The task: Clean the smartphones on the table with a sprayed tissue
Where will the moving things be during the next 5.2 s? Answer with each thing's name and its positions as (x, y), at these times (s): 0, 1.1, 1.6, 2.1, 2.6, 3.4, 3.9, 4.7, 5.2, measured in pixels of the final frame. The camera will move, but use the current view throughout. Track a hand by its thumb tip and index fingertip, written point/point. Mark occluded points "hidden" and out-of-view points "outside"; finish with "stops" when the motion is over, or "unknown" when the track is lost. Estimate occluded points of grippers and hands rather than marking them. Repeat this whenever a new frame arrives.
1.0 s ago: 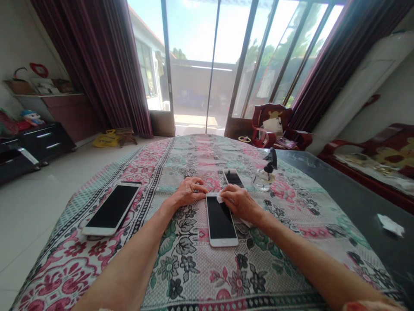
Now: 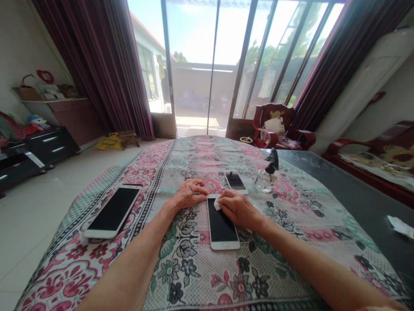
white tissue: (218, 204) (214, 204) (211, 213) (218, 202) (220, 227) (214, 246) (215, 248) (217, 243) (214, 224)
right hand: (221, 204)/(217, 208) (218, 203)/(216, 208) (214, 214)/(212, 219) (221, 202)/(218, 205) (226, 228)/(221, 235) (221, 247)/(215, 256) (222, 252)/(220, 261) (222, 242)/(221, 252) (218, 223)/(212, 228)

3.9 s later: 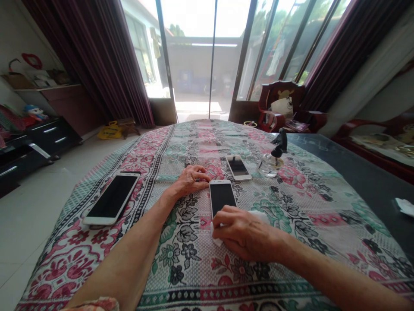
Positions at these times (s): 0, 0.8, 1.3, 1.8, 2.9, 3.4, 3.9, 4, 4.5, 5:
white tissue: (215, 234) (218, 229) (215, 211) (212, 193) (211, 187) (210, 185) (217, 185) (221, 186) stops
right hand: (222, 238)/(220, 246) (223, 229)/(222, 238) (218, 209)/(212, 214) (215, 191)/(211, 197) (214, 185)/(209, 190) (213, 184)/(208, 188) (219, 184)/(218, 189) (224, 184)/(224, 189) (221, 184)/(219, 189) (226, 184)/(222, 188)

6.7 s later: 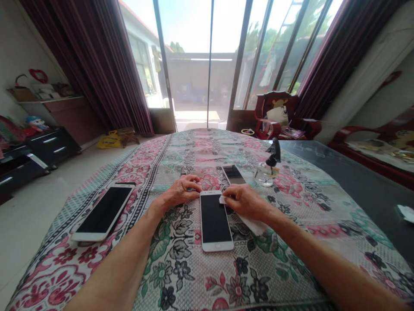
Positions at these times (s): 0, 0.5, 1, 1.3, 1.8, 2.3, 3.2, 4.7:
white tissue: (224, 200) (219, 197) (225, 204) (224, 201) (225, 206) (224, 205) (228, 224) (231, 246)
right hand: (228, 198)/(223, 202) (224, 197)/(219, 197) (230, 208)/(223, 210) (228, 203)/(222, 205) (229, 209)/(225, 211) (228, 207)/(225, 211) (236, 228)/(236, 237) (238, 244)/(239, 255)

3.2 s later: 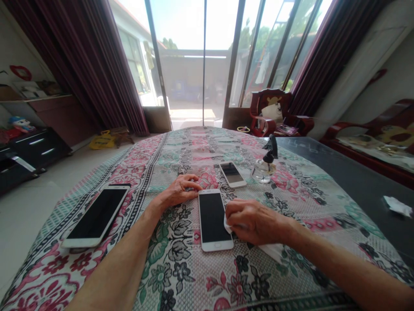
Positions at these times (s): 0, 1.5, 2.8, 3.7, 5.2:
white smartphone with black screen: (214, 219) (214, 219) (194, 216) (200, 205) (203, 196)
white tissue: (228, 223) (231, 245) (221, 204) (225, 204) (227, 200)
left hand: (199, 194)/(203, 192) (199, 194)/(202, 191) (216, 204)/(202, 194) (211, 221)/(215, 197) (202, 207)/(212, 184)
right hand: (235, 227)/(236, 235) (239, 242)/(239, 254) (227, 209)/(221, 212) (230, 204)/(226, 208) (231, 204)/(229, 210)

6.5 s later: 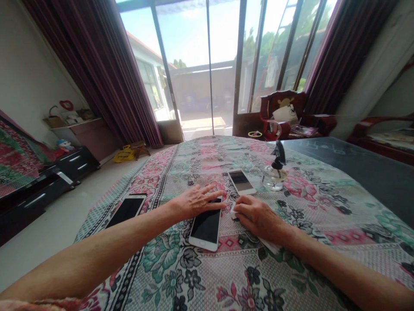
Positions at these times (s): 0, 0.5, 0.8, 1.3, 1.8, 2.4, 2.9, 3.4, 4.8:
white smartphone with black screen: (207, 221) (207, 223) (207, 224) (206, 223) (206, 219) (202, 210) (203, 212) hidden (191, 222)
left hand: (206, 204)/(227, 206) (188, 228)/(206, 199) (205, 244)/(221, 211) (213, 242)/(223, 210) (212, 237)/(223, 207) (205, 222)/(214, 200) (209, 223)/(216, 200) unknown
right hand: (238, 213)/(235, 217) (237, 213)/(235, 218) (237, 213)/(235, 217) (239, 215)/(235, 217) (239, 214)/(237, 219) (238, 212)/(234, 216) (235, 205)/(231, 207) (230, 210)/(225, 212) (232, 212)/(227, 214)

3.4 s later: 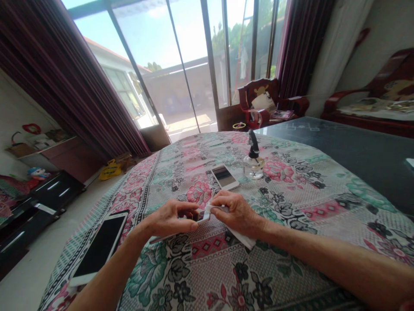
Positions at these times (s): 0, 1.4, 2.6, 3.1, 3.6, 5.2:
white smartphone with black screen: hidden (178, 229) (187, 221) stops
white tissue: (209, 210) (211, 210) (205, 205) (208, 200) (203, 207) (204, 207)
right hand: (212, 209)/(209, 212) (216, 210)/(212, 214) (212, 208)/(206, 209) (212, 202)/(207, 203) (211, 210)/(203, 211) (211, 210)/(203, 210)

